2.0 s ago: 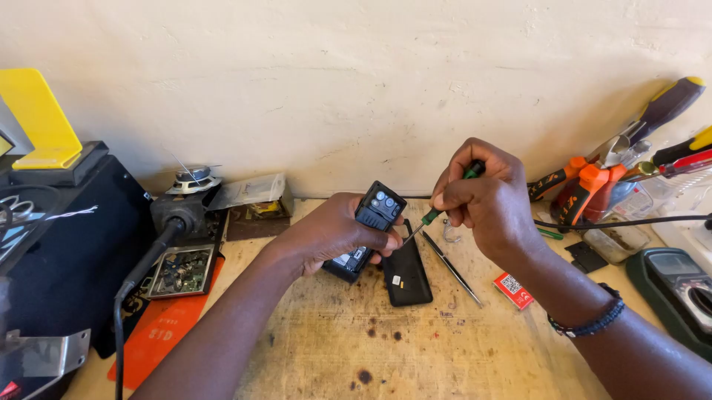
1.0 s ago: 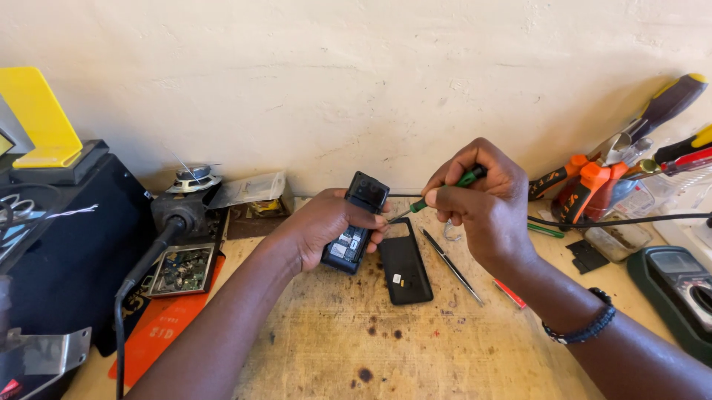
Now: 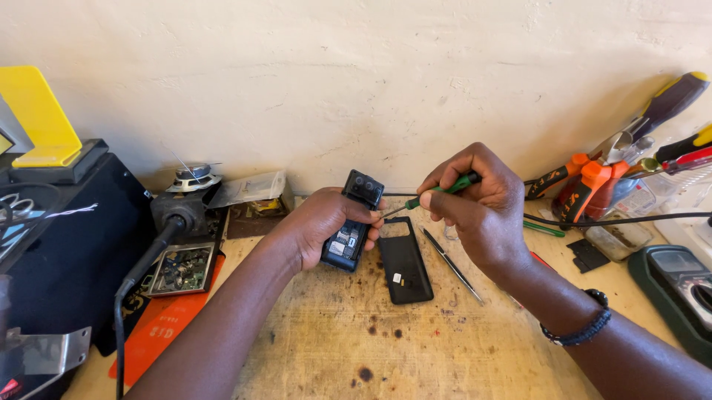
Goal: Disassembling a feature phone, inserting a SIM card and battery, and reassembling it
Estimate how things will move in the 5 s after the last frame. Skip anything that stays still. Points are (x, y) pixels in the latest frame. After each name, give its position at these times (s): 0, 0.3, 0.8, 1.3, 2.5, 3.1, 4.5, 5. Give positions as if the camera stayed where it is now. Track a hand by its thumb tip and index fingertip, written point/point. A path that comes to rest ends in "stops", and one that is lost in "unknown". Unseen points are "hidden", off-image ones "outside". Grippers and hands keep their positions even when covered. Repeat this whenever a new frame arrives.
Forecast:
black feature phone body: (353, 221) (351, 219) (340, 200) (347, 201) (323, 195) stops
small green-handled screwdriver: (425, 198) (425, 198) (410, 216) (417, 219) (403, 216) (399, 209) (397, 192) (400, 191)
left hand: (381, 219)/(383, 214) (381, 212)/(382, 210) (364, 178)/(362, 174) (365, 174)/(368, 180) (333, 167)/(337, 174) (339, 172)/(340, 184) (336, 167)/(340, 178) (336, 167)/(342, 179)
right hand: (422, 197)/(444, 188) (423, 195)/(445, 186) (407, 215)/(427, 210) (410, 214)/(427, 224) (393, 218)/(399, 223) (385, 210)/(380, 189) (393, 185)/(392, 172) (392, 194)/(397, 172)

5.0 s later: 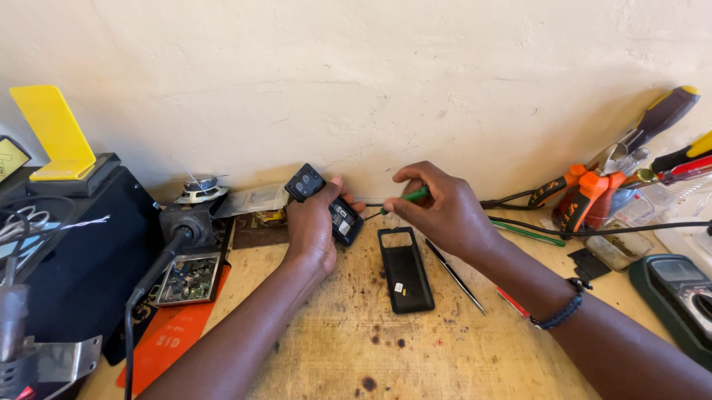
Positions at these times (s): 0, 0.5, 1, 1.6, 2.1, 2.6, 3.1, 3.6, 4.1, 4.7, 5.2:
small green-handled screwdriver: (400, 202) (401, 204) (403, 204) (404, 205) (415, 202) (427, 229) (413, 210) (409, 216) (409, 220) (404, 227) (404, 227)
right hand: (393, 204)/(397, 184) (400, 203)/(399, 190) (395, 198)/(400, 188) (400, 210)/(402, 193) (411, 206)/(418, 174) (419, 229)/(415, 203) (409, 215)/(419, 194) (410, 226)/(421, 214) (411, 229)/(419, 218) (408, 234)/(417, 225) (408, 235)/(415, 227)

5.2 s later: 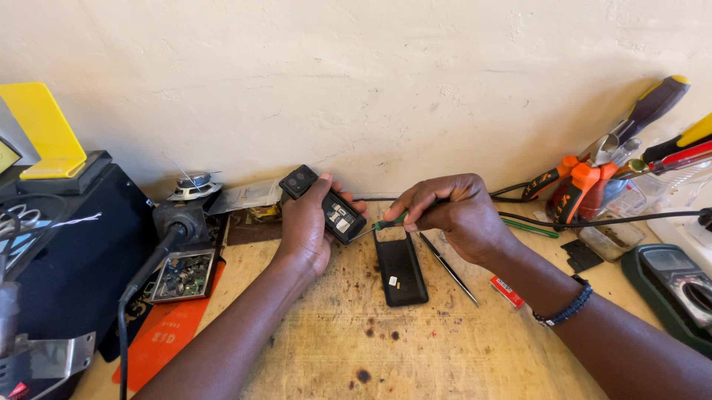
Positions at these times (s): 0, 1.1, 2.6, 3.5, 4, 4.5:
small green-handled screwdriver: (397, 221) (381, 236) (382, 232) (382, 230) (416, 219) (410, 239)
left hand: (328, 174)/(339, 188) (329, 180)/(339, 187) (330, 181)/(341, 187) (330, 180)/(341, 186) (343, 180)/(351, 188) (354, 186)/(351, 185)
right hand: (401, 228)/(408, 221) (370, 238)/(367, 238) (375, 237)/(365, 226) (370, 236)/(368, 225) (406, 223)/(410, 182) (401, 244)/(394, 209)

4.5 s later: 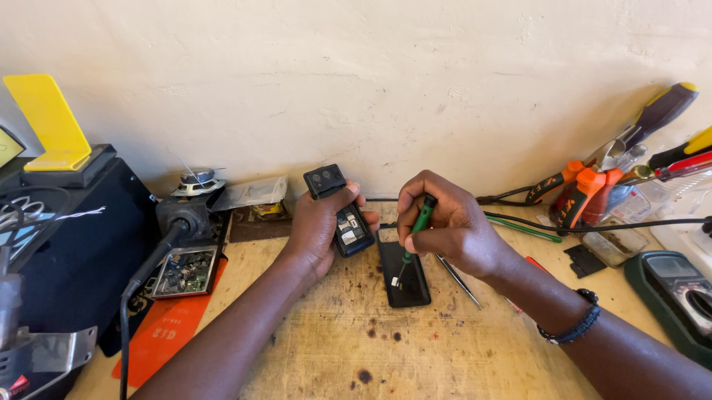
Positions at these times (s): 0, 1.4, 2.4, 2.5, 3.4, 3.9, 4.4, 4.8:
black feature phone body: (340, 211) (351, 221) stops
small green-handled screwdriver: (414, 240) (418, 196) (417, 196) (418, 196) (424, 190) stops
left hand: (358, 186)/(355, 185) (350, 165)/(380, 207) (352, 166)/(380, 208) (353, 166)/(380, 207) (378, 207)/(377, 197) (379, 208)/(379, 198) stops
right hand: (404, 245)/(398, 209) (422, 196)/(444, 172) (422, 196)/(444, 173) (422, 198)/(444, 173) (427, 193)/(451, 169) (428, 191)/(452, 167) (430, 190)/(456, 166) (432, 187)/(457, 163)

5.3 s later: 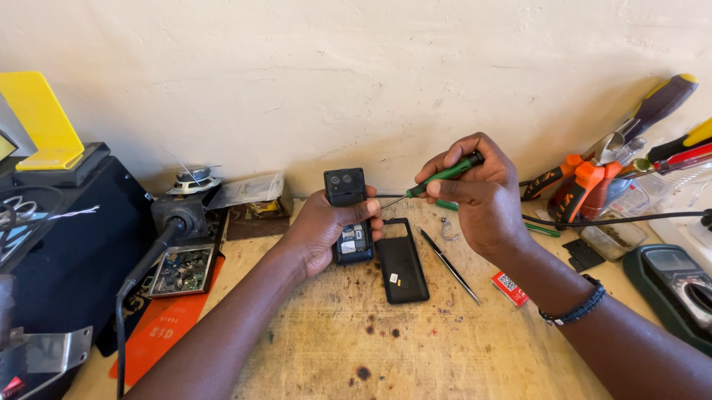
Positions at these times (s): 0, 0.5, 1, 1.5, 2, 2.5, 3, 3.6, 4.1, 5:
small green-handled screwdriver: (426, 184) (424, 185) (423, 184) (416, 197) (413, 203) (409, 206) (404, 203) (393, 208) (402, 203) (395, 202)
left hand: (379, 206)/(376, 196) (377, 202)/(374, 195) (374, 193)/(374, 197) (364, 175)/(376, 195) (366, 176)/(378, 196) (366, 176)/(378, 196) (356, 171)/(374, 196) stops
right hand: (427, 184)/(451, 160) (427, 185)/(452, 161) (425, 185)/(450, 163) (407, 203)/(428, 191) (404, 206)/(421, 198) (399, 209)/(413, 202) (398, 203)/(393, 190) (379, 210)/(374, 189) (384, 198)/(381, 180) (384, 211)/(378, 177)

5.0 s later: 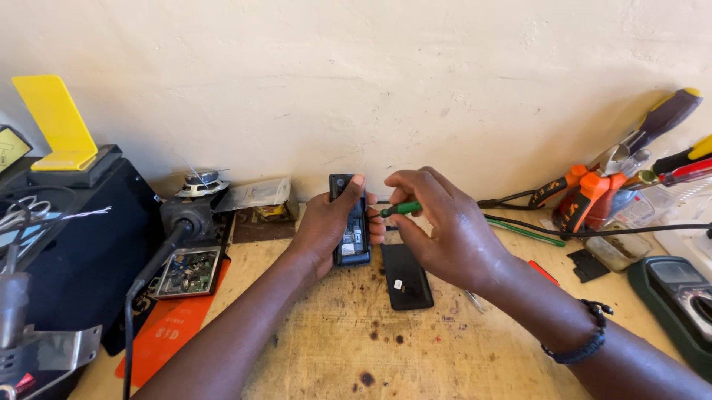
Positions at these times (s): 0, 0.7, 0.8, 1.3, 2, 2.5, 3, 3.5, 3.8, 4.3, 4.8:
black feature phone body: (350, 220) (351, 220) (350, 219) (350, 220) (332, 202) (314, 193) (350, 212) (356, 214) (356, 212) (358, 216) (380, 213)
small green-handled screwdriver: (403, 208) (403, 210) (410, 208) (405, 208) (409, 195) (338, 258) hidden hidden hidden (289, 257) (289, 257)
small white SIM card: (397, 283) (397, 283) (397, 283) (397, 283) (397, 283) (397, 283) (397, 283) (397, 283) (396, 283) (403, 240) (403, 217)
left hand: (362, 175)/(376, 200) (363, 177)/(378, 199) (363, 176)/(377, 200) (364, 177)/(376, 202) (356, 164)/(356, 188) (332, 147)/(339, 175) (321, 152)/(371, 193) (325, 156)/(381, 191) (320, 156)/(372, 183) (322, 165)/(370, 188) (346, 163)/(392, 191)
right hand: (391, 217)/(386, 183) (390, 215)/(386, 190) (394, 205)/(394, 188) (390, 210)/(388, 186) (412, 193)/(412, 190) (337, 291)/(328, 235) (405, 288)/(412, 279) (400, 278)/(413, 276) (390, 279)/(404, 276) (411, 247)/(404, 234) (405, 219)/(402, 208)

